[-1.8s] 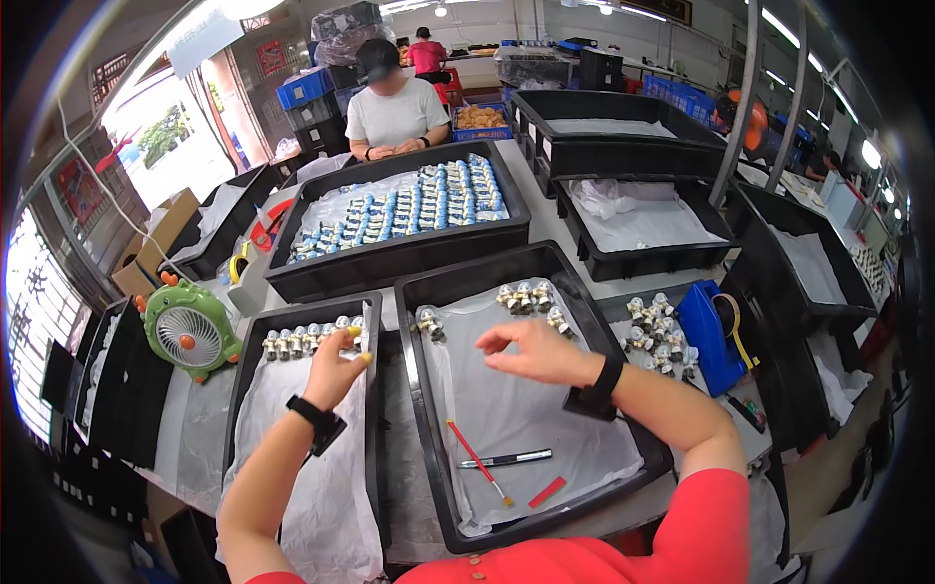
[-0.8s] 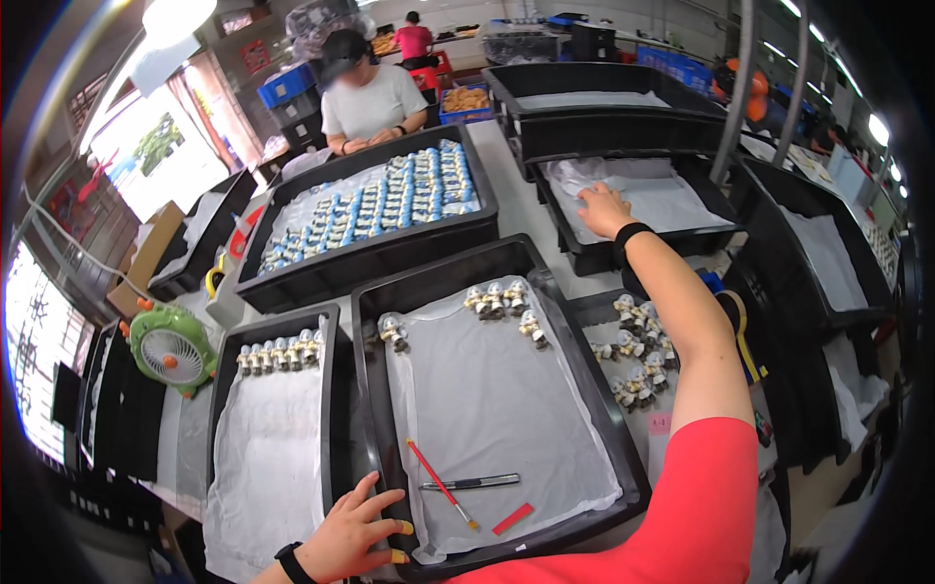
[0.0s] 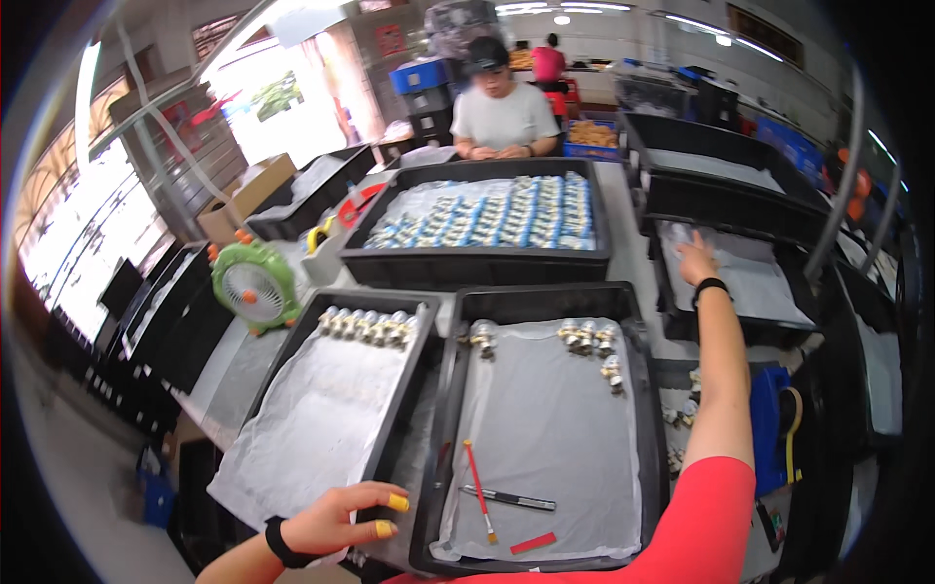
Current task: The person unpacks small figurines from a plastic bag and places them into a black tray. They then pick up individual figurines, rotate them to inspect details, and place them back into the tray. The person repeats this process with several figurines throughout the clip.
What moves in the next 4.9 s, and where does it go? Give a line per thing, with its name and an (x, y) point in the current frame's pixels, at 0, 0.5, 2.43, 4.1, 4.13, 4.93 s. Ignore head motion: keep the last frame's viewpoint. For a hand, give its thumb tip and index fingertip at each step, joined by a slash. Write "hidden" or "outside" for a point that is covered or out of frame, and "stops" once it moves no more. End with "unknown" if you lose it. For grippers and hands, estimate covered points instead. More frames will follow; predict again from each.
crumpled white tissue sheet: (678, 241) (664, 230) (187, 580) (369, 543) stops
left hand: (393, 533)/(404, 507) (386, 530)/(400, 504) (160, 536)/(137, 491) (324, 504)/(331, 477) (329, 491)/(337, 466) (396, 422)/(398, 383)
right hand: (689, 266)/(680, 250) (689, 213)/(687, 197) outside/(254, 566) (504, 566)/(506, 553) (504, 567)/(505, 554) (510, 578)/(504, 561)

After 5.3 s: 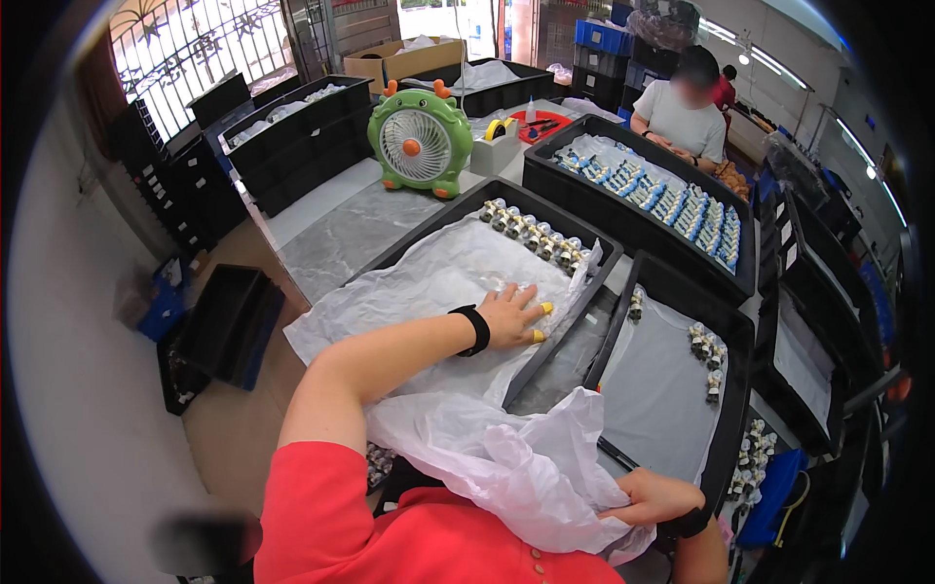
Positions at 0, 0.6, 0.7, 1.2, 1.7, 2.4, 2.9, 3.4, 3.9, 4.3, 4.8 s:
crumpled white tissue sheet: (511, 457) (514, 457) (516, 455) (511, 457) (513, 468) (532, 465) (556, 488) (564, 480) (546, 423) (494, 422) (495, 429)
left hand: (536, 337)/(543, 308) (540, 332)/(553, 308) (536, 337)/(554, 312) (533, 341)/(544, 315) (447, 417)/(461, 390) (427, 433)/(445, 408) (414, 450)/(443, 430) (387, 481)/(460, 433) (401, 460)/(429, 442) (320, 422)/(335, 381) (504, 338)/(508, 333)
right hand: (600, 521)/(590, 505) (602, 519)/(589, 502) (602, 519)/(589, 502) (603, 519)/(591, 503) (603, 522)/(589, 507) (612, 505)/(601, 495) (663, 521)/(639, 493) (663, 494)/(646, 455) (673, 441)/(666, 416) (647, 426)/(642, 416) (605, 450)/(598, 439)

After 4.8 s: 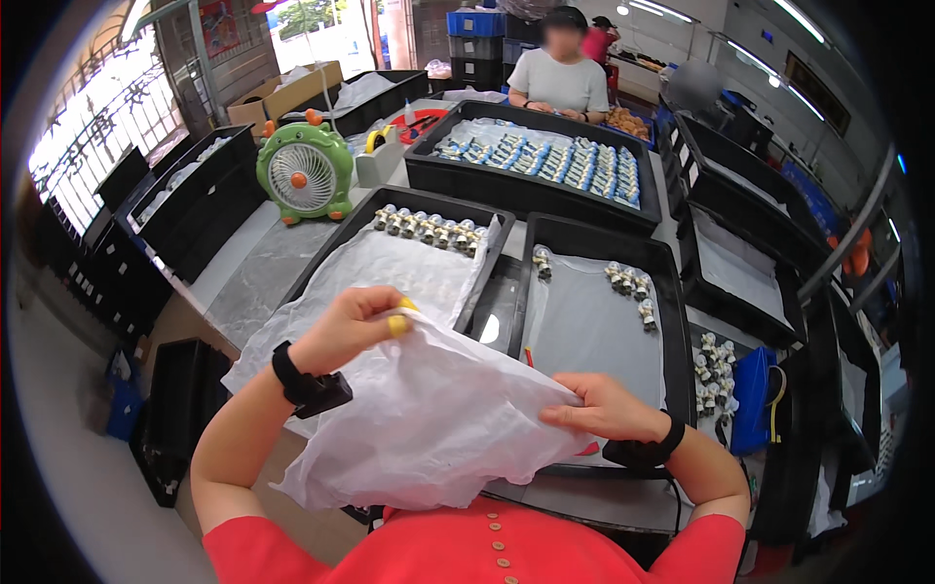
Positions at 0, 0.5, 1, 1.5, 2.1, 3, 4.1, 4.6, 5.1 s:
crumpled white tissue sheet: (431, 416) (438, 415) (425, 418) (423, 410) (393, 380) (405, 333) (435, 445) (476, 458) (476, 459)
white tissue liner sheet: (383, 277) (383, 277) (383, 277) (383, 277) (383, 277) (383, 277) (383, 277) (369, 331) (366, 333)
small white and gold figurine: (647, 314) (647, 314) (651, 319) (625, 333) stops
left hand: (411, 329)/(415, 323) (409, 331)/(408, 326) (406, 348)/(414, 336) (407, 328)/(408, 317) (368, 288)/(376, 254) (346, 220)/(348, 209) (391, 420)/(410, 374) (311, 421)/(324, 389) (297, 413)/(320, 397)
right hand: (545, 407)/(537, 399) (612, 332)/(608, 322) (649, 324)/(652, 302) (615, 328)/(625, 307) (502, 314)/(496, 303) (485, 236)/(479, 236) (539, 419)/(524, 406) (609, 440)/(594, 435) (607, 441)/(591, 437)

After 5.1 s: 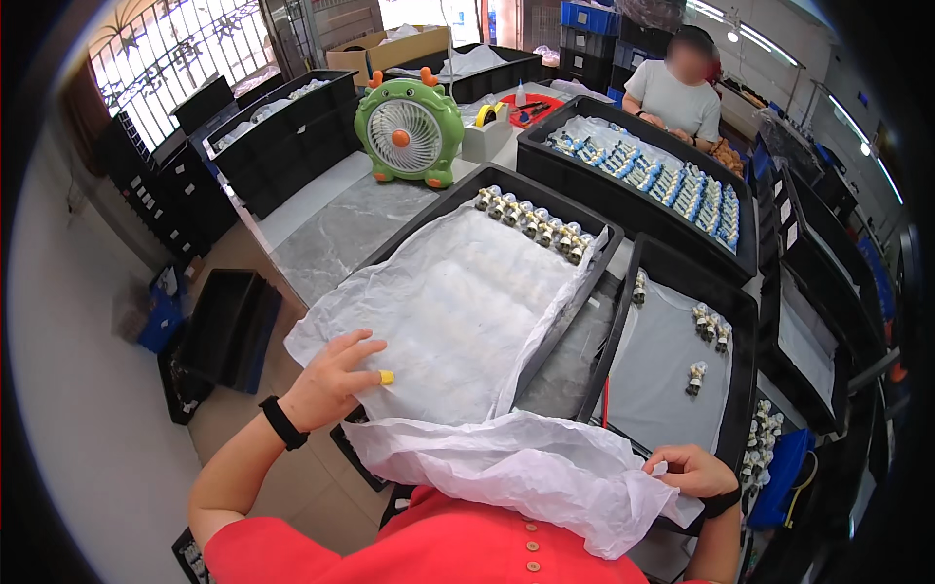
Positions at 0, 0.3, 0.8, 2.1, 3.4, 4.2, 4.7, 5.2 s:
crumpled white tissue sheet: (526, 470) (533, 462) (551, 465) (560, 462) (553, 459) (670, 444) (474, 260) (247, 153)
white tissue liner sheet: (446, 314) (464, 287) (528, 201) (524, 193) stops
left hand: (356, 384)/(387, 374) (379, 237)/(406, 222) (504, 114)/(500, 104) (531, 248)/(544, 227) (556, 396)/(569, 373) (643, 456)/(670, 417) (367, 157)/(352, 130) (219, 207)/(222, 199)

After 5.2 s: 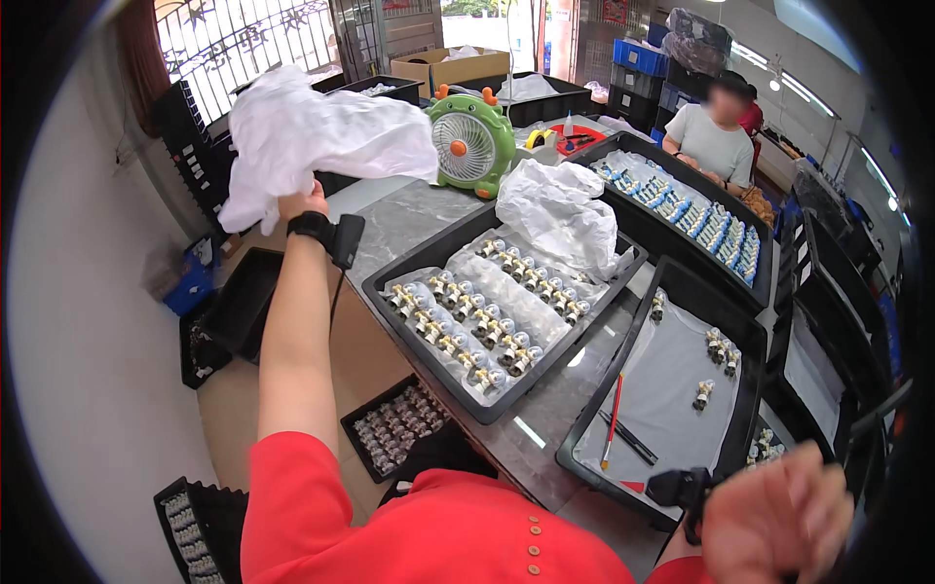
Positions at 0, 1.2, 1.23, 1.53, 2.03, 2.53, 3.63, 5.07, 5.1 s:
crumpled white tissue sheet: (314, 139) (299, 264) (299, 257) (306, 251) (304, 243) (299, 242) (304, 246) (735, 256) (750, 254)
left hand: (281, 181)/(285, 175) (364, 237)/(381, 231) (364, 236)/(381, 230) (364, 237)/(382, 230) (363, 236)/(381, 229) (363, 235)/(381, 229) (369, 230)/(386, 226) (578, 363)/(590, 354) (578, 358)/(590, 349)
right hand: (744, 580)/(802, 563) (571, 283)/(552, 278) (570, 282)/(550, 275) (575, 261)/(564, 251) (555, 257)/(544, 246) (548, 253)/(535, 235) (550, 250)/(542, 246) (782, 301)/(788, 284) (783, 302)/(790, 286)

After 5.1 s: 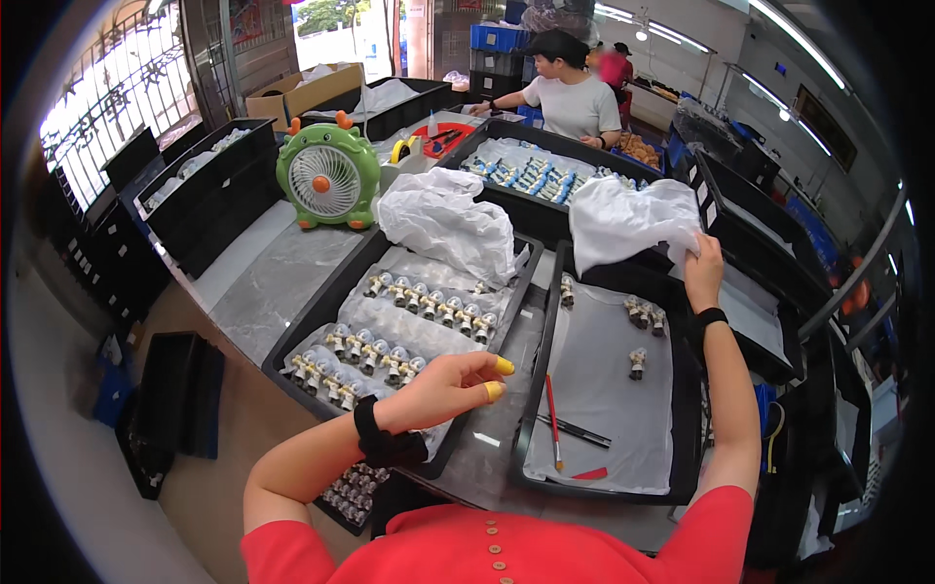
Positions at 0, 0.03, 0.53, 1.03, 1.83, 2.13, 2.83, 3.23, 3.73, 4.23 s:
crumpled white tissue sheet: (631, 219) (646, 212) (659, 219) (678, 232) (677, 248) stops
left hand: (498, 390)/(507, 373) (497, 386)/(506, 368) (493, 403)/(502, 382) (348, 296)/(363, 284) (457, 289)/(469, 272) (458, 299)/(471, 283) (414, 214)/(420, 197) (535, 405)/(547, 393) (584, 424)/(592, 421) (579, 430)/(589, 428)
right hand: (692, 248)/(694, 231) (692, 248)/(695, 231) (663, 271)/(665, 278) (673, 273)/(689, 278) (594, 362)/(594, 344) (597, 363)/(597, 345) (624, 355)/(626, 335) (618, 378)/(623, 339) (624, 377)/(627, 344) (623, 381)/(626, 347)

